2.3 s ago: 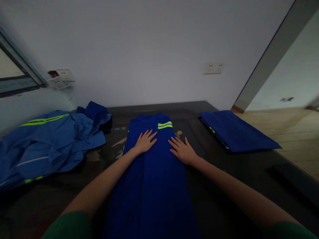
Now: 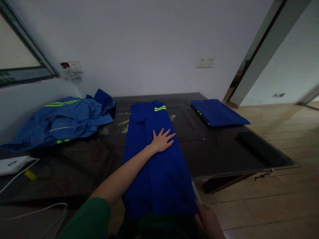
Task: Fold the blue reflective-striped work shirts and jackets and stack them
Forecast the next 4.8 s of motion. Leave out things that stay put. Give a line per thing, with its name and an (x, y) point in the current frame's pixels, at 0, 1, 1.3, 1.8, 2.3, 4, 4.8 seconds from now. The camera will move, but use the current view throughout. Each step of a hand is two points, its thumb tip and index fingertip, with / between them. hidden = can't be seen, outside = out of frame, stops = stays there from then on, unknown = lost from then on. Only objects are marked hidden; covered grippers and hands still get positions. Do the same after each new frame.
dark blue reflective-striped work shirt: (156, 156) (153, 156) (153, 158) (157, 157) (162, 155) (156, 147) (156, 147)
left hand: (173, 141)/(175, 135) (129, 189)/(145, 187) (128, 194)/(141, 191) unknown

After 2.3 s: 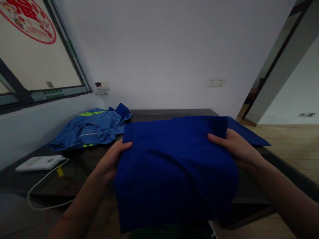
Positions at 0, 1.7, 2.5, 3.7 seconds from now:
dark blue reflective-striped work shirt: (175, 166) (166, 160) (166, 160) (166, 152)
left hand: (136, 138)/(142, 135) (149, 135)/(147, 132) (147, 135)/(146, 134) (144, 132)/(144, 129)
right hand: (200, 132)/(197, 131) (183, 138)/(183, 129) (185, 140)/(184, 134) (185, 133)/(180, 132)

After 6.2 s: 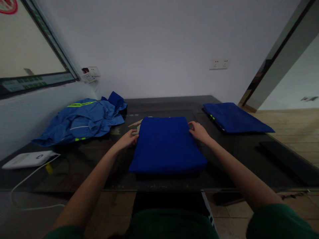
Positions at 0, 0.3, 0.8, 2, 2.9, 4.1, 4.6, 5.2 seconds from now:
dark blue reflective-striped work shirt: (166, 144) (165, 145) (166, 146) (167, 147) (167, 147) (167, 147) (167, 148) (214, 121)
left hand: (139, 136)/(138, 131) (134, 166)/(135, 150) (134, 167)/(134, 162) (160, 177)/(160, 160) (157, 146)/(157, 137) (142, 127)/(140, 125) (147, 135)/(147, 131) (187, 111)/(185, 106)
right hand: (190, 131)/(187, 126) (200, 158)/(194, 148) (199, 165)/(197, 158) (187, 170)/(182, 157) (175, 147)/(175, 138) (192, 130)/(192, 125) (186, 139)/(186, 126) (229, 114)/(225, 104)

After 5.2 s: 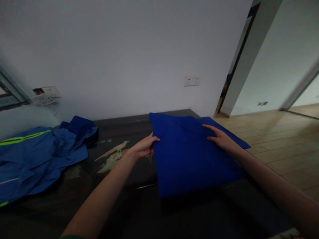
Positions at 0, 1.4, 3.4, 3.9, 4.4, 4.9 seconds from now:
dark blue reflective-striped work shirt: (192, 154) (214, 133) (217, 133) stops
light blue reflective-striped work shirt: (32, 158) (32, 158) (34, 153) (131, 169) (145, 170) (140, 168)
left hand: (161, 141)/(161, 132) (197, 135)/(190, 124) (5, 113)/(17, 113) (145, 169)/(158, 158) (111, 224)/(118, 221) (118, 226)/(123, 213)

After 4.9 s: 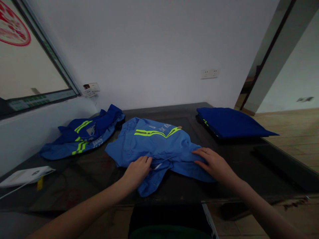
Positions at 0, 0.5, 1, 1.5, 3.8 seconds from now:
left hand: (148, 169)/(151, 164) (147, 158)/(144, 163) (145, 170)/(145, 172) (136, 175)/(146, 165) unknown
right hand: (196, 160)/(192, 154) (190, 160)/(189, 157) (196, 166)/(196, 162) (216, 167)/(208, 158) unknown

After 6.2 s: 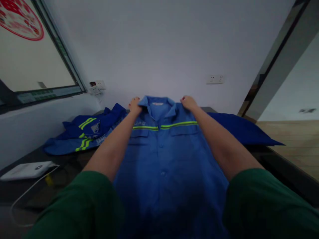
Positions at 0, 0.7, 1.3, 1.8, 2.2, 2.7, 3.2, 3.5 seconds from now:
light blue reflective-striped work shirt: (167, 166) (164, 171) (164, 162) (164, 158) stops
right hand: (181, 101)/(183, 100) (173, 147)/(171, 139) (172, 125)/(169, 126) (172, 130)/(165, 128) (160, 128)/(159, 128) (159, 131)/(157, 129) (163, 130)/(161, 127) (169, 125)/(165, 125)

